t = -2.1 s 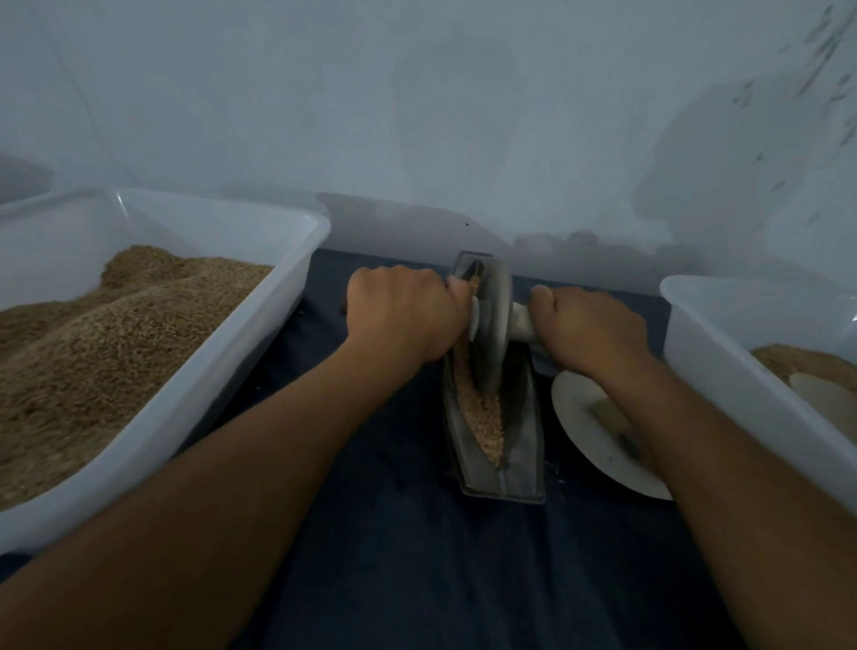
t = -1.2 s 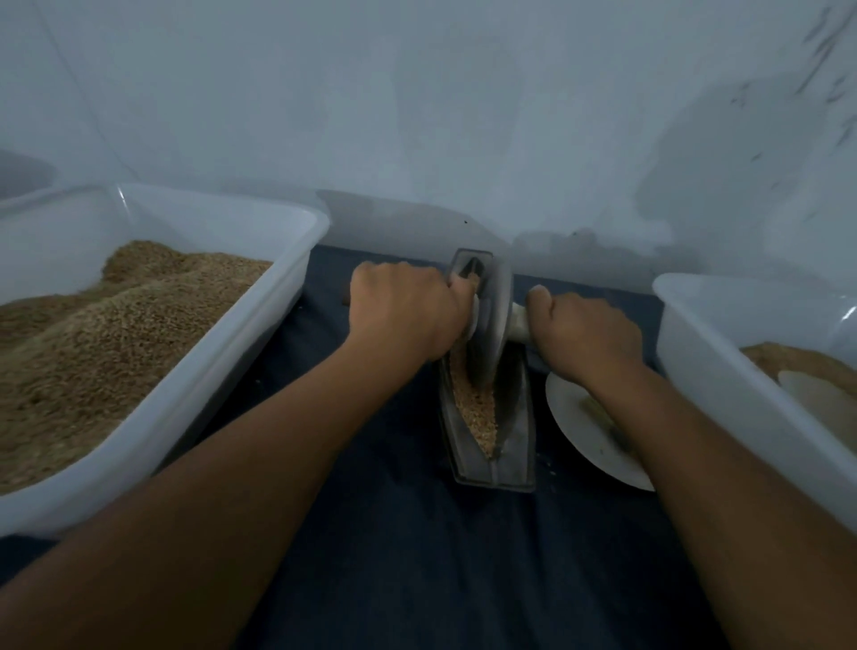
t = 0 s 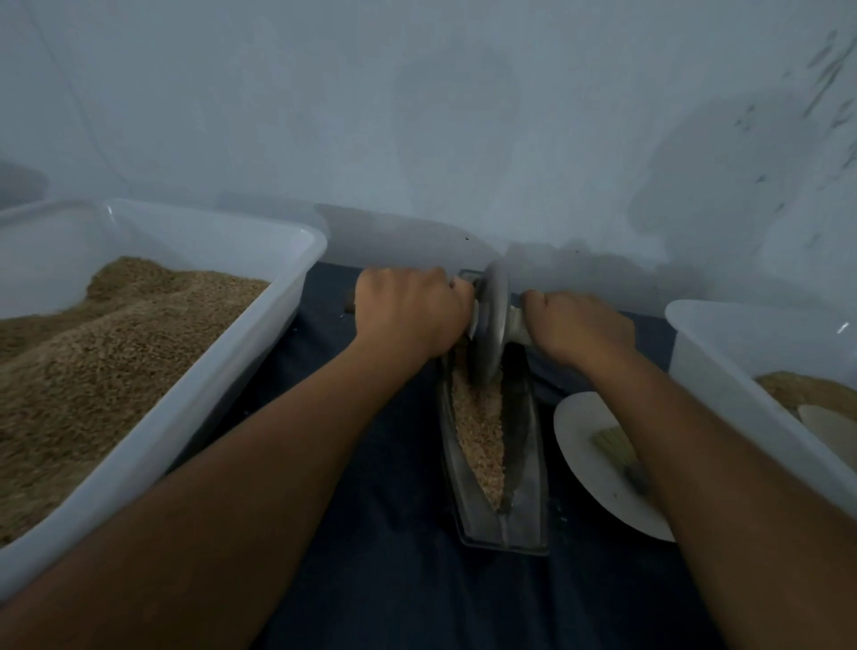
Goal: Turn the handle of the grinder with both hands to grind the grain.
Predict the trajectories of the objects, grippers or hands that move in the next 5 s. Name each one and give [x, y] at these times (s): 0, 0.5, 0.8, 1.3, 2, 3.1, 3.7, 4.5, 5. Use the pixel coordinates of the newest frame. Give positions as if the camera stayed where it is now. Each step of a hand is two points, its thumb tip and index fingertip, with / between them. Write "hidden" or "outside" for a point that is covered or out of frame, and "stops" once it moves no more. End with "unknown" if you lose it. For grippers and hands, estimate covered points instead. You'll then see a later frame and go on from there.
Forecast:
metal grinding wheel with handles: [491, 322] [498, 352] [489, 365] [494, 351] [479, 326] [495, 354] [487, 323] [481, 340] [496, 351]
left hand: [443, 288]/[433, 309] [462, 317]/[436, 339] [428, 350]/[423, 358] [456, 315]/[428, 333] [441, 287]/[419, 325] [459, 310]/[425, 342] [445, 279]/[425, 315] [443, 302]/[417, 332] [468, 305]/[436, 324]
right hand: [541, 289]/[542, 326] [549, 332]/[558, 349] [554, 326]/[558, 367] [548, 321]/[555, 358] [537, 286]/[541, 317] [549, 317]/[555, 358] [539, 287]/[542, 326] [535, 296]/[547, 336] [551, 316]/[552, 351]

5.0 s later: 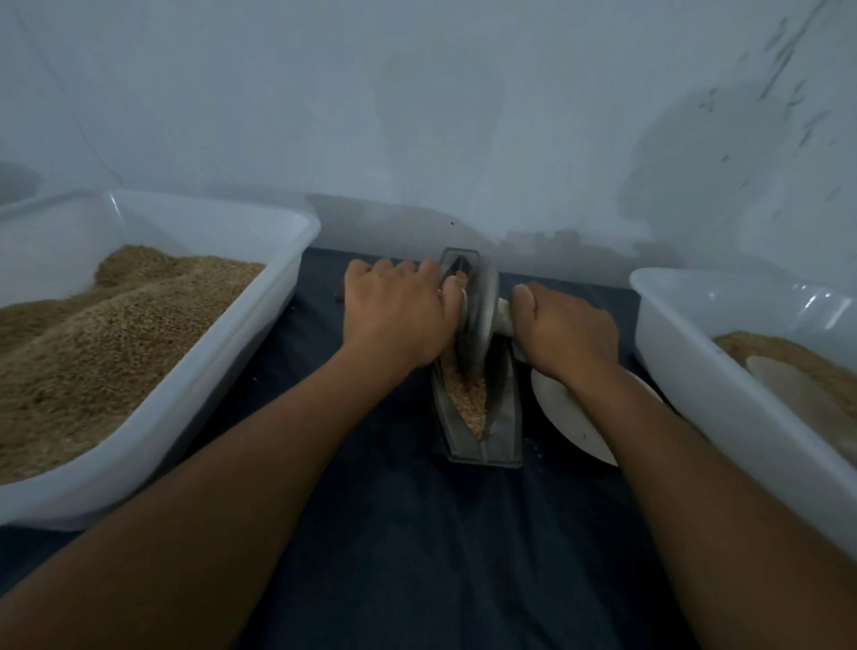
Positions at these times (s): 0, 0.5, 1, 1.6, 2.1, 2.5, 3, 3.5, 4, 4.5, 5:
metal grinding wheel with handles: [478, 316] [472, 295] [463, 298] [480, 312] [483, 326] [480, 332] [485, 345] [487, 333] [481, 317] [481, 301] [482, 289]
left hand: [451, 273]/[423, 294] [436, 257]/[416, 288] [428, 266]/[410, 296] [453, 270]/[425, 294] [458, 285]/[427, 302] [457, 279]/[412, 320] [464, 292]/[414, 319] [469, 274]/[419, 317] [459, 265]/[417, 300] [456, 251]/[423, 278] [457, 240]/[428, 255]
right hand: [526, 283]/[529, 316] [519, 262]/[525, 294] [507, 255]/[517, 287] [527, 282]/[532, 318] [533, 304]/[540, 342] [528, 299]/[542, 344] [522, 310]/[533, 348] [527, 292]/[533, 336] [514, 279]/[526, 313] [511, 268]/[511, 295] [501, 274]/[500, 286]

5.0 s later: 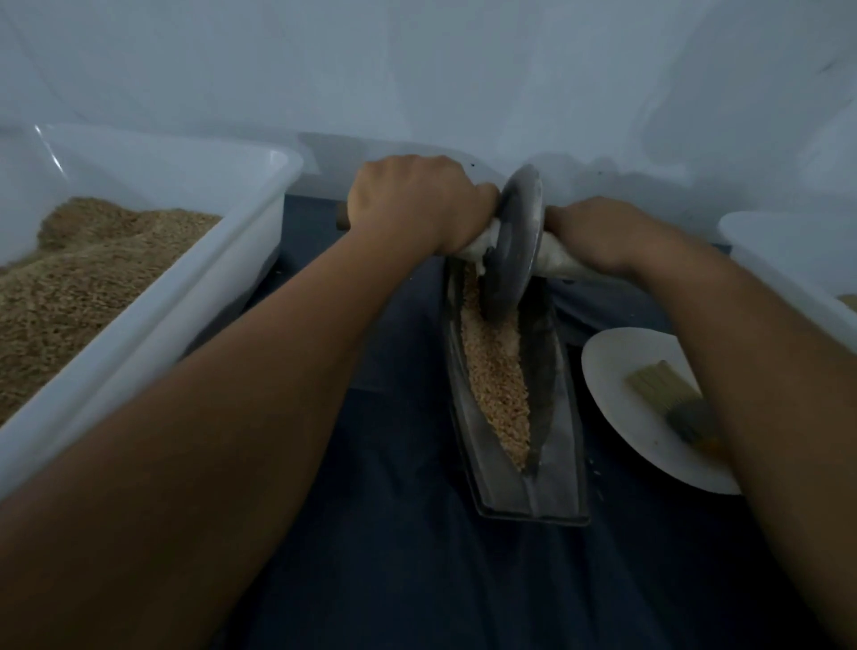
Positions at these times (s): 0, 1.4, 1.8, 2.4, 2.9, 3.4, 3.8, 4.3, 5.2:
metal grinding wheel with handles: [514, 245] [520, 271] [515, 284] [514, 280] [515, 263] [508, 261] [495, 278] [506, 276] [514, 242]
left hand: [482, 179]/[444, 201] [490, 207]/[445, 234] [485, 221]/[445, 249] [485, 218]/[448, 251] [492, 199]/[452, 227] [482, 198]/[440, 228] [460, 229]/[425, 262] [463, 214]/[428, 240] [480, 180]/[441, 209]
right hand: [539, 224]/[536, 241] [557, 225]/[552, 263] [568, 236]/[575, 288] [566, 232]/[576, 286] [559, 218]/[555, 256] [552, 214]/[570, 260] [520, 231]/[555, 264] [541, 226]/[551, 256] [547, 213]/[550, 248]

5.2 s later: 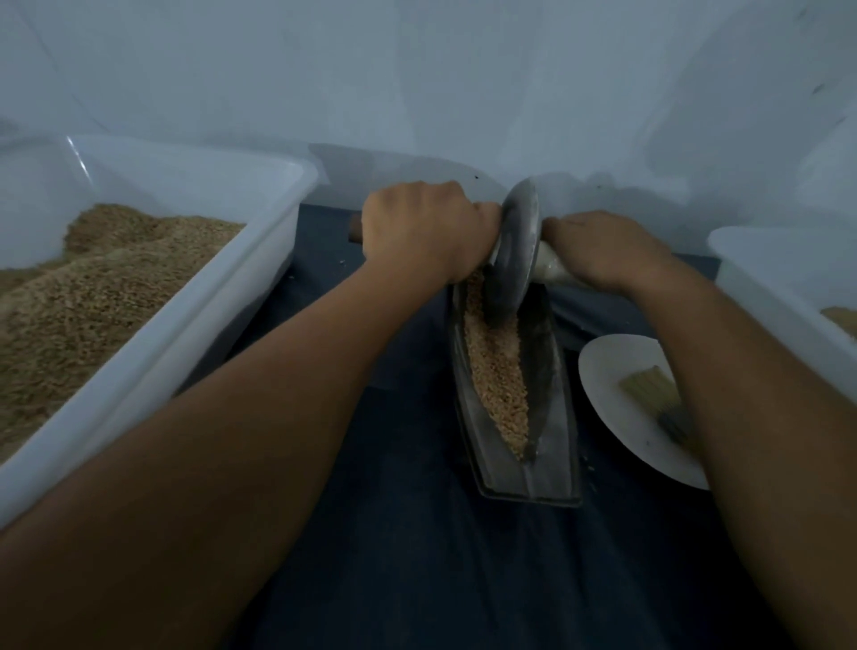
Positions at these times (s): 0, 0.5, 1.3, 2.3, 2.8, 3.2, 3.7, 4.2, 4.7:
metal grinding wheel with handles: [516, 252] [513, 278] [519, 264] [519, 251] [515, 244] [516, 253] [511, 270] [521, 298] [526, 301]
left hand: [484, 194]/[447, 220] [482, 218]/[439, 245] [488, 205]/[450, 236] [490, 193]/[453, 224] [482, 185]/[450, 221] [483, 194]/[447, 227] [480, 212]/[438, 234] [490, 235]/[443, 257] [489, 244]/[439, 264]
right hand: [547, 225]/[550, 258] [552, 239]/[564, 280] [552, 231]/[561, 270] [546, 236]/[551, 262] [554, 242]/[545, 251] [546, 230]/[555, 259] [559, 228]/[575, 275] [591, 250]/[602, 295] [577, 256]/[598, 292]

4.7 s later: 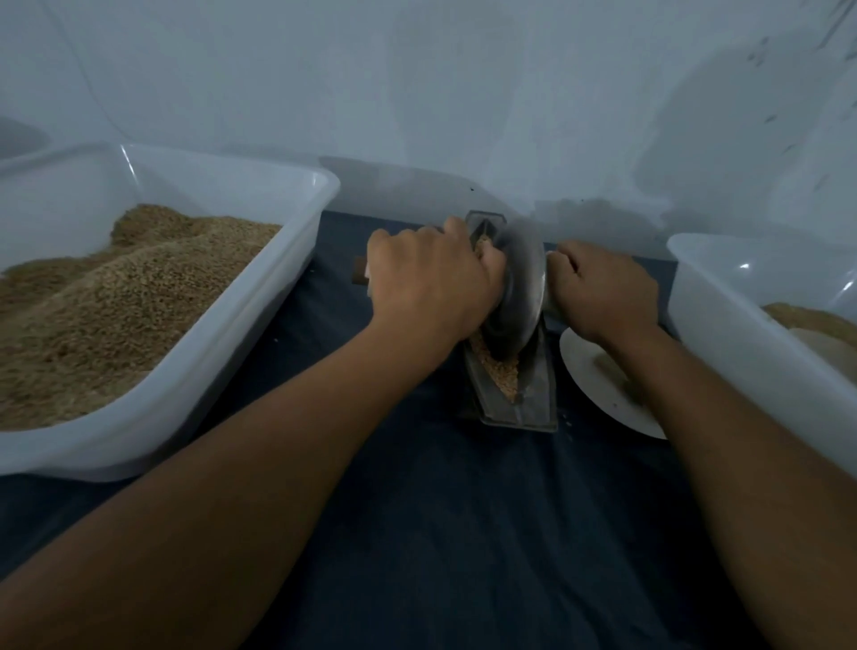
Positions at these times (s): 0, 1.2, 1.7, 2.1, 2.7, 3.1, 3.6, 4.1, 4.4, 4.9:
metal grinding wheel with handles: [517, 288] [513, 250] [511, 256] [514, 275] [520, 295] [520, 301] [510, 298] [516, 300] [507, 296] [514, 288]
left hand: [487, 240]/[445, 256] [487, 199]/[456, 217] [482, 208]/[452, 234] [487, 227]/[452, 246] [496, 247]/[456, 260] [495, 255]/[450, 264] [492, 258]/[444, 280] [503, 259]/[443, 282] [473, 241]/[421, 291] [472, 230]/[422, 285]
right hand: [558, 252]/[576, 283] [541, 236]/[547, 260] [548, 227]/[559, 265] [562, 242]/[573, 276] [578, 265]/[586, 299] [583, 267]/[584, 295] [581, 263]/[586, 292] [579, 253]/[590, 307] [564, 245]/[583, 297] [564, 227]/[594, 282]

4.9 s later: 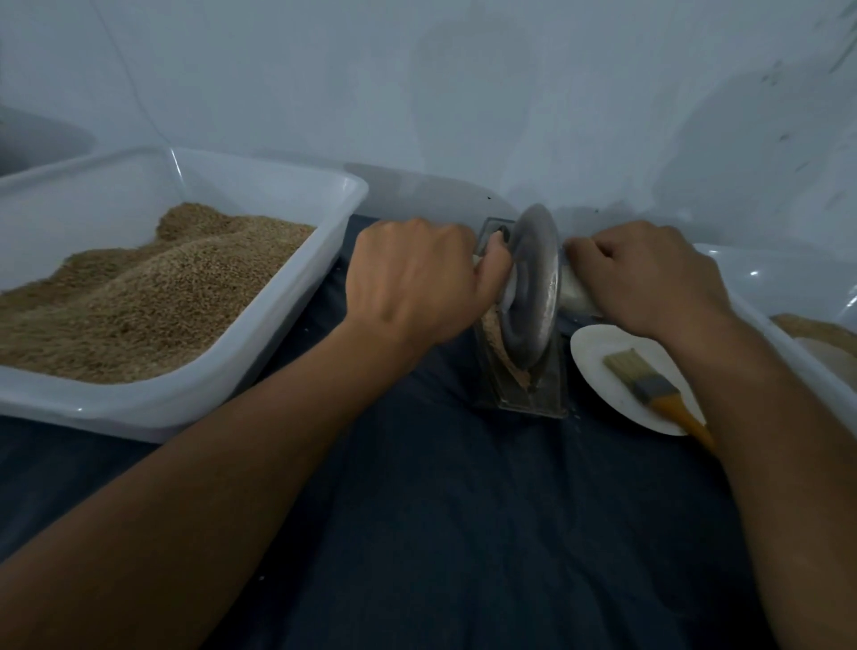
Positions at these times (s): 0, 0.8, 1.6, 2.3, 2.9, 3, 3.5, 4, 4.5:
metal grinding wheel with handles: [530, 287] [527, 298] [524, 262] [530, 251] [524, 269] [523, 271] [525, 283] [531, 295] [524, 290]
left hand: [494, 232]/[446, 281] [499, 247]/[454, 292] [491, 218]/[463, 238] [501, 208]/[471, 226] [497, 226]/[467, 243] [495, 229]/[467, 248] [500, 244]/[469, 263] [504, 256]/[469, 269] [491, 252]/[460, 272]
right hand: [578, 233]/[605, 284] [560, 257]/[576, 304] [549, 236]/[556, 258] [555, 235]/[547, 243] [554, 243]/[557, 263] [555, 246]/[558, 266] [564, 257]/[568, 289] [578, 263]/[588, 313] [578, 257]/[591, 303]

